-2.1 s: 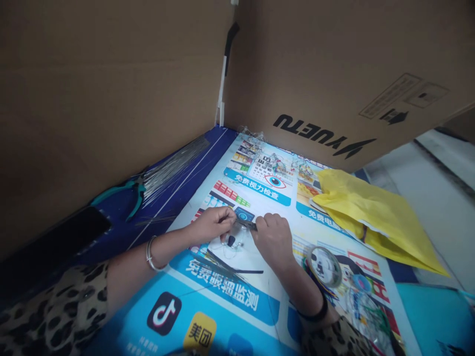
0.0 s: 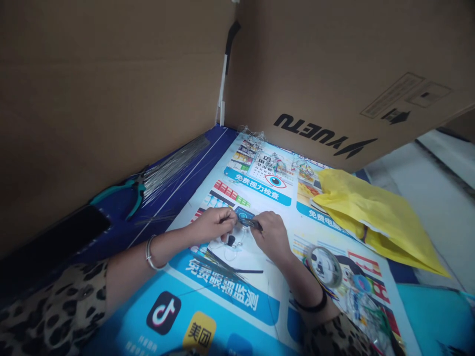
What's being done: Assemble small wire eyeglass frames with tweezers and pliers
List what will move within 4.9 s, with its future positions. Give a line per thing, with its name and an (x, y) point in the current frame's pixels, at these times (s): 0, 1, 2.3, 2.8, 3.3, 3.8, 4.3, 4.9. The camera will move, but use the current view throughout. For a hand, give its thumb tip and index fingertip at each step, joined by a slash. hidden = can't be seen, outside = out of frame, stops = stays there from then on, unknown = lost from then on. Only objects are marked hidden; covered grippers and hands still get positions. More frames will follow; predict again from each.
small wire eyeglass frame: (238, 222) (238, 223) (238, 224) (238, 223) (234, 218) (228, 204) (228, 208) (226, 211)
left hand: (235, 223)/(233, 228) (234, 225)/(233, 228) (234, 227)/(234, 229) (234, 226)/(234, 229) (233, 218)/(232, 222) (227, 209)/(232, 199) (225, 209)/(231, 208) (226, 213)/(232, 213)

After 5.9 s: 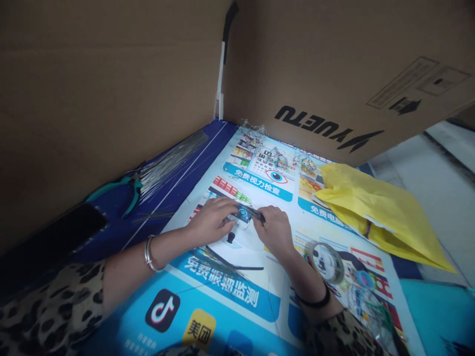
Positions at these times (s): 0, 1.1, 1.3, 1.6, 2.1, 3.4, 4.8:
small dark metal pliers: (258, 215) (257, 214) (257, 215) (257, 215) (257, 215) (258, 216) (269, 210)
left hand: (233, 221)/(240, 214) (235, 228)/(243, 225) (235, 228)/(243, 224) (236, 229)/(244, 225) (235, 230)/(244, 226) (235, 230)/(243, 227) (213, 267)/(216, 269)
right hand: (255, 217)/(256, 216) (256, 218)/(256, 216) (257, 219)/(256, 216) (256, 218)/(256, 217) (256, 219)/(256, 216) (256, 219)/(256, 217) (266, 213)/(263, 210)

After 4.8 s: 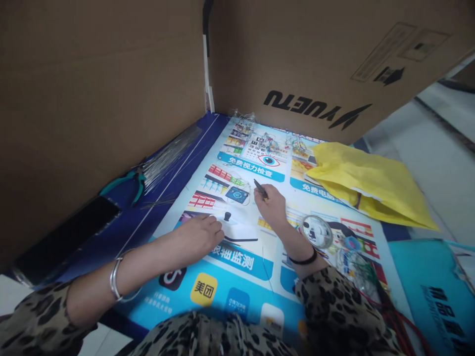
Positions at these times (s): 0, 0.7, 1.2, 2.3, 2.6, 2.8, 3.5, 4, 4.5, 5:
small dark metal pliers: (260, 190) (266, 193) (246, 211) (254, 203) (264, 167) (261, 162) (253, 170) (258, 167) (268, 160) (268, 161)
left hand: (212, 239)/(215, 241) (227, 215)/(225, 217) (224, 210)/(227, 212) (224, 195)/(228, 198) (238, 161)/(240, 165) (240, 160)/(241, 162) (239, 170)/(238, 172) (239, 167)/(243, 171) (250, 164)/(245, 165) (252, 165)/(246, 167)
right hand: (258, 193)/(255, 190) (256, 195)/(254, 197) (245, 214)/(240, 212) (252, 206)/(246, 204) (258, 173)/(257, 177) (256, 168)/(255, 172) (256, 175)/(253, 176) (254, 175)/(251, 173) (249, 169)/(253, 169) (250, 169)/(253, 169)

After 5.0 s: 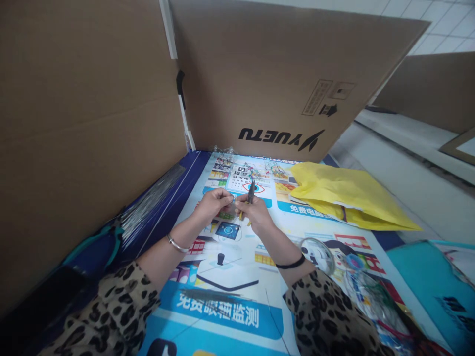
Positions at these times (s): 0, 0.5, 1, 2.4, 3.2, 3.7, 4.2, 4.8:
small dark metal pliers: (252, 192) (248, 193) (239, 205) (237, 207) (240, 207) (236, 205) (232, 207) (232, 208)
small wire eyeglass frame: (235, 200) (235, 199) (225, 200) (227, 202) (229, 198) (226, 197) (228, 199) (228, 201)
left hand: (236, 199)/(231, 201) (235, 195)/(235, 200) (225, 188)/(226, 194) (229, 192)/(229, 198) (228, 191)/(231, 197) (225, 189)/(226, 192) (229, 191)/(231, 194) (231, 192)/(231, 196)
right hand: (235, 202)/(239, 201) (235, 201)/(237, 201) (245, 204)/(244, 202) (242, 203)/(243, 202) (237, 213)/(244, 218) (245, 201)/(243, 200) (240, 202)/(239, 200) (239, 203)/(239, 203)

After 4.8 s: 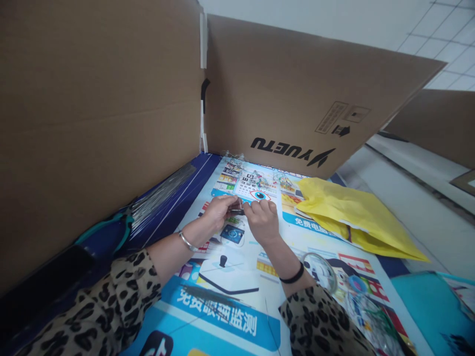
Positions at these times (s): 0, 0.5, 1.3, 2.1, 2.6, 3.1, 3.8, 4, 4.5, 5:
right hand: (247, 208)/(247, 208) (247, 208)/(245, 208) (246, 208)/(246, 210) (245, 209)/(246, 209) (246, 208)/(245, 207) (245, 209)/(245, 209) (245, 209)/(246, 211) (247, 211)/(247, 213) (247, 217)/(249, 218) (251, 217)/(251, 219)

